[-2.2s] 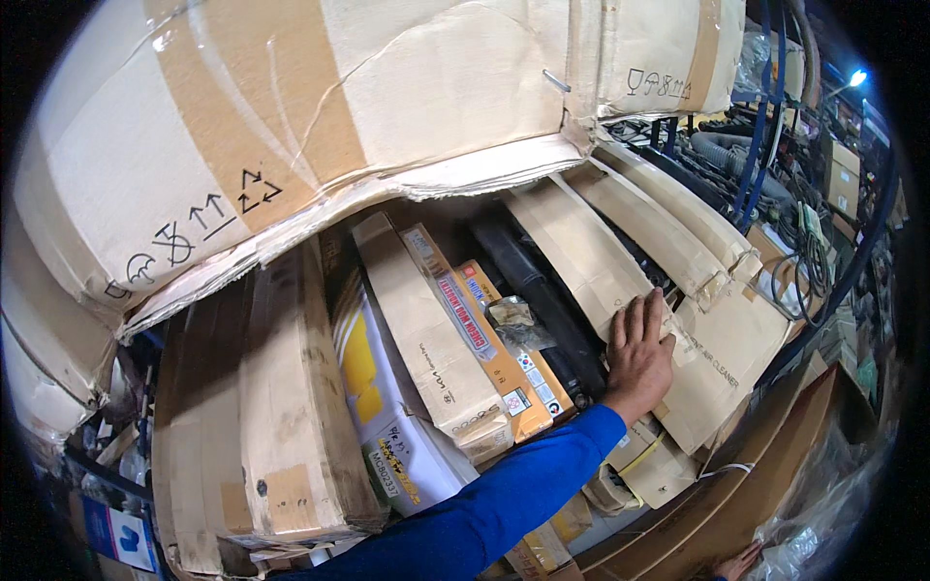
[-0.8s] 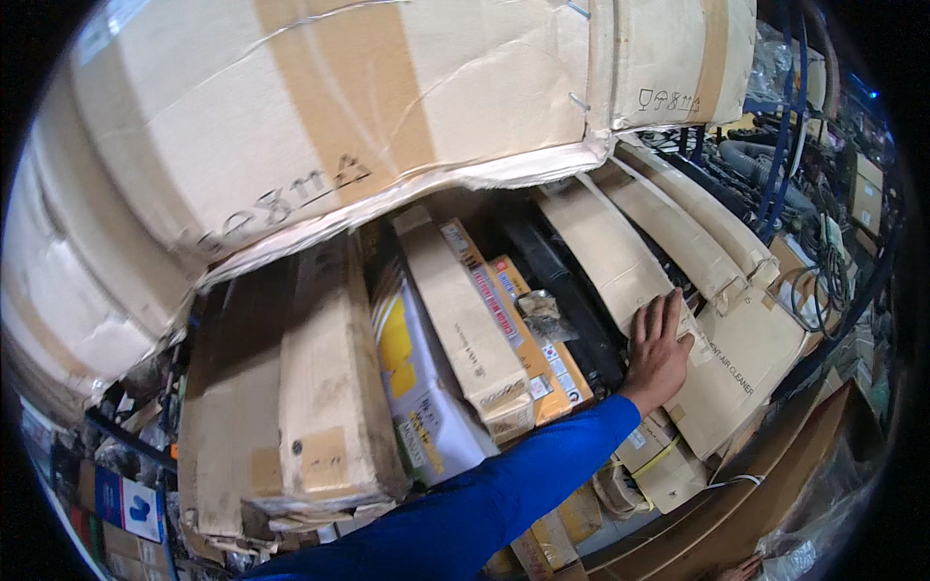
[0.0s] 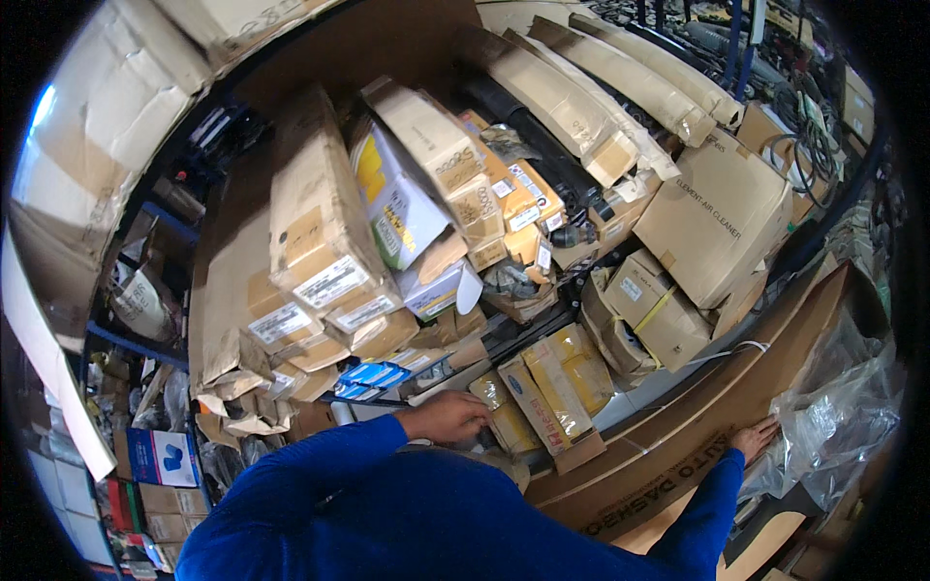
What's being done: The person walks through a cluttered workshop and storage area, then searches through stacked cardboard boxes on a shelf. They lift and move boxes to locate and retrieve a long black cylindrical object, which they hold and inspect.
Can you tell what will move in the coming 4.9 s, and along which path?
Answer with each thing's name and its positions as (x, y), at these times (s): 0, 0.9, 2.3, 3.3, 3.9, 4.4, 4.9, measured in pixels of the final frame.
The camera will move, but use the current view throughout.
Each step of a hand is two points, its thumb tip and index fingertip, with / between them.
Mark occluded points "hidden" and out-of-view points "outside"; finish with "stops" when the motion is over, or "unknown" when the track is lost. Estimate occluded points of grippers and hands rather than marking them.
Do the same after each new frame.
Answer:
black cylindrical shock absorber: hidden hidden (253, 394) hidden (228, 408) stops
long torn brown cardboard box: (225, 298) (225, 298) (280, 348) (276, 384) (269, 361) (253, 329) (262, 344)
left hand: (483, 426)/(491, 419) (308, 484)/(313, 480) (250, 391)/(214, 348) (247, 403)/(245, 390) (237, 405)/(240, 393) stops
right hand: (752, 432)/(774, 419) (416, 465)/(423, 450) (367, 408)/(378, 398) (247, 421)/(233, 405) (238, 418)/(232, 405) stops

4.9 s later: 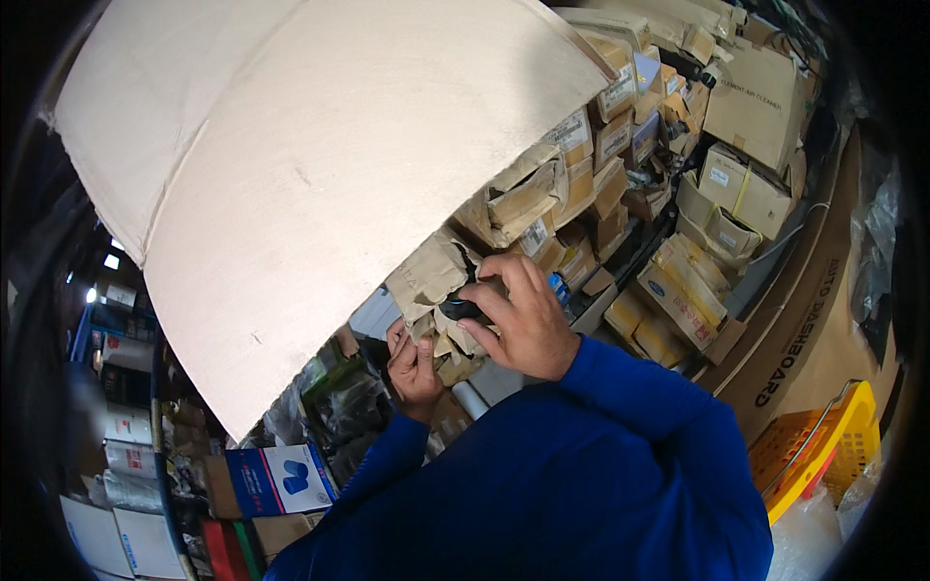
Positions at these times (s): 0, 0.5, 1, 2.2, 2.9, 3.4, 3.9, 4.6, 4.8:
black cylindrical shock absorber: (461, 306) (460, 305) (463, 292) (521, 313) (518, 304) (530, 326) (581, 338) (598, 346) (595, 352)
long torn brown cardboard box: (429, 276) (434, 276) (441, 256) (427, 222) (476, 249) (477, 231) (435, 201) (403, 190) (405, 185)
left hand: (428, 338)/(432, 323) (429, 335)/(430, 319) (431, 291)/(416, 302) (463, 261)/(438, 273) (475, 265)/(457, 260) (454, 264)/(442, 260) (454, 256)/(439, 256) (448, 268)/(436, 263) (460, 266)/(443, 263)
right hand: (471, 324)/(473, 294) (472, 322)/(478, 297) (473, 315)/(486, 289) (665, 414)/(626, 402) (648, 337)/(580, 300) (630, 466)/(650, 382) (699, 479)/(721, 446) (698, 465)/(692, 454) (694, 483)/(698, 466)

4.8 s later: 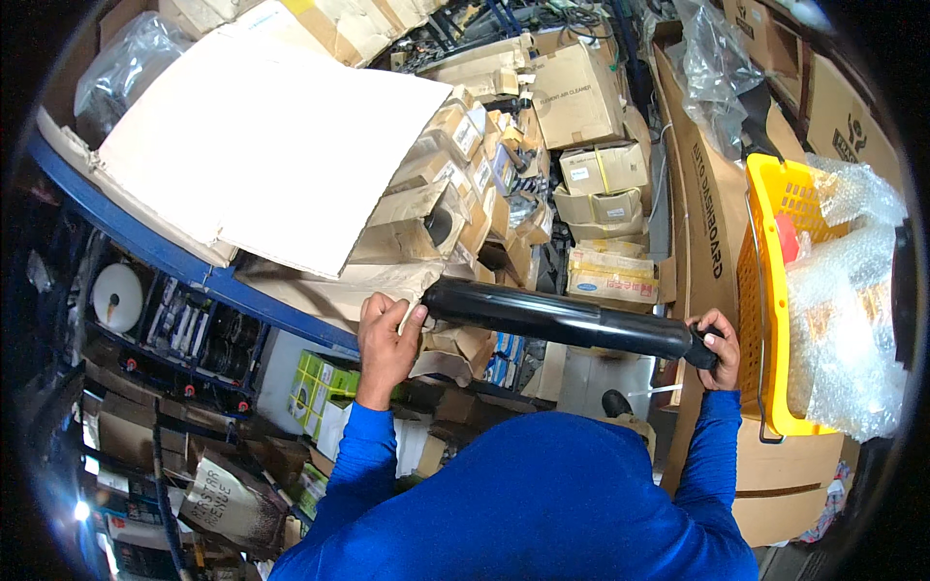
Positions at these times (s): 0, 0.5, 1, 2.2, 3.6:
black cylindrical shock absorber: (559, 320) (538, 297) (464, 314) hidden hidden
long torn brown cardboard box: (349, 290) (351, 290) (350, 297) (444, 358) (337, 301)
left hand: (421, 310)/(408, 317) (421, 316)/(408, 323) (419, 328)/(408, 335) (466, 379)/(401, 361) (367, 354)/(356, 352)
right hand: (710, 336)/(703, 328) (705, 277)/(704, 274) (589, 331)/(597, 318) (490, 360)/(490, 320) (448, 293)/(430, 274)

